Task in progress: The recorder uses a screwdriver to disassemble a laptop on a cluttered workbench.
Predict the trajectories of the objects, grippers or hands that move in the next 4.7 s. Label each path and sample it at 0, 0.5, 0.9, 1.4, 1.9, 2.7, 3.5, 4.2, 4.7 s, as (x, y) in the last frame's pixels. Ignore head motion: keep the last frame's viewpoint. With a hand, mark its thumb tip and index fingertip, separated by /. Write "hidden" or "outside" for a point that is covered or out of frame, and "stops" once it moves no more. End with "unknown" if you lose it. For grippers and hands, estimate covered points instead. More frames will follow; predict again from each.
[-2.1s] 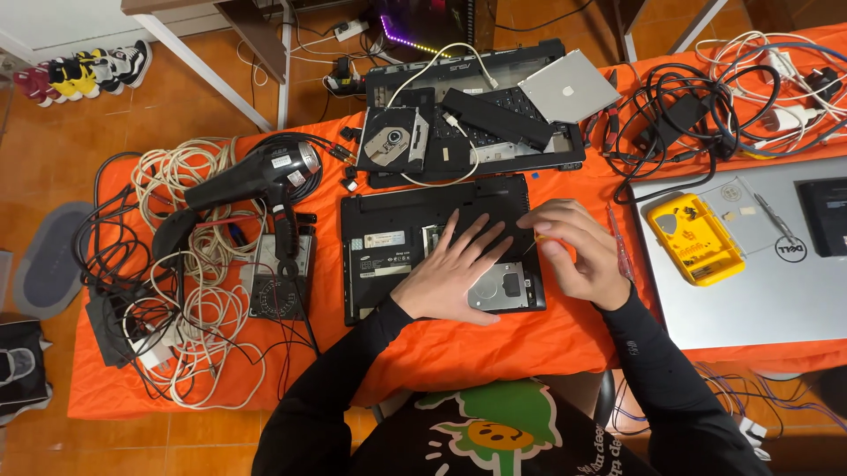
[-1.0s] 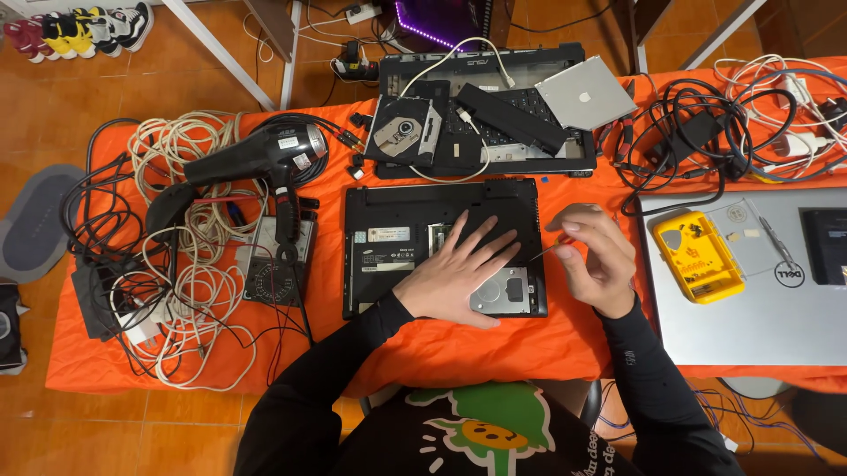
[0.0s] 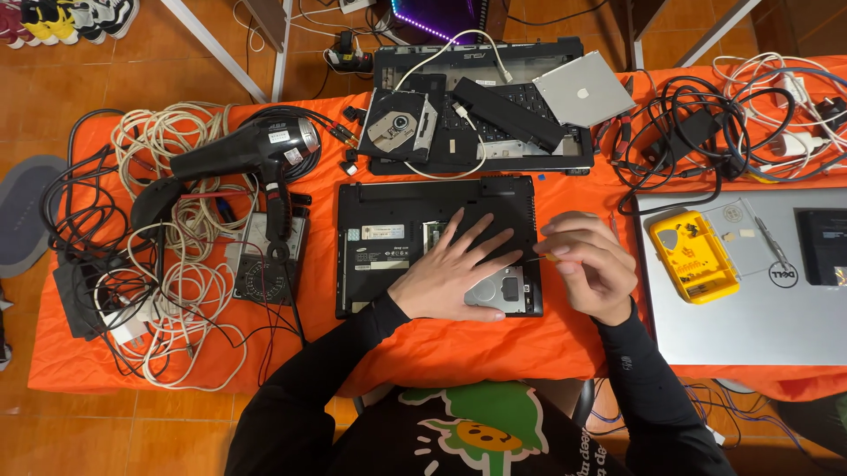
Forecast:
small screwdriver with yellow and red handle: (548, 257) (548, 251) (543, 250) (549, 255) (557, 256) (559, 235) (578, 222) (576, 233) (579, 232)
left hand: (501, 321)/(518, 253) (521, 308)/(520, 248) (522, 309)/(519, 250) (520, 310)/(518, 251) (521, 311)/(518, 252) (523, 305)/(516, 245) (520, 307)/(508, 238) stops
right hand: (554, 259)/(556, 248) (544, 264)/(551, 251) (545, 266)/(552, 256) (549, 262)/(557, 254) (550, 259)/(562, 249) (557, 238)/(566, 225) (593, 226)/(601, 203) (565, 253)/(591, 229) (589, 245)/(598, 229)

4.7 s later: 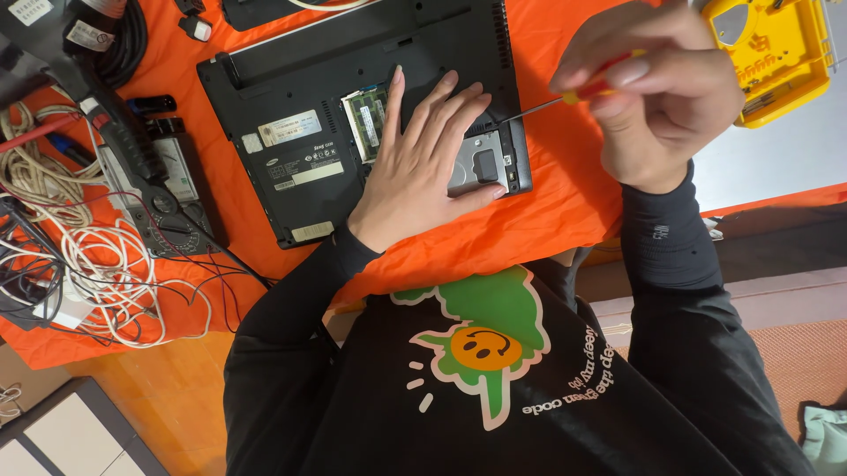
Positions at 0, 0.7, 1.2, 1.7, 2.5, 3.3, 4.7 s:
small screwdriver with yellow and red handle: (580, 93) (563, 110) (574, 105) (569, 140) (576, 135) (579, 144) (580, 144)
left hand: (504, 187)/(479, 95) (502, 189)/(475, 99) (514, 188)/(488, 93) (516, 204)/(492, 101) (515, 204)/(495, 104) (518, 201)/(498, 100) (520, 199)/(501, 97)
right hand: (596, 117)/(614, 79) (564, 135)/(586, 96) (558, 149)/(549, 127) (569, 156)/(576, 133) (577, 145)/(587, 125) (569, 154)/(587, 136) (567, 154)/(590, 142)

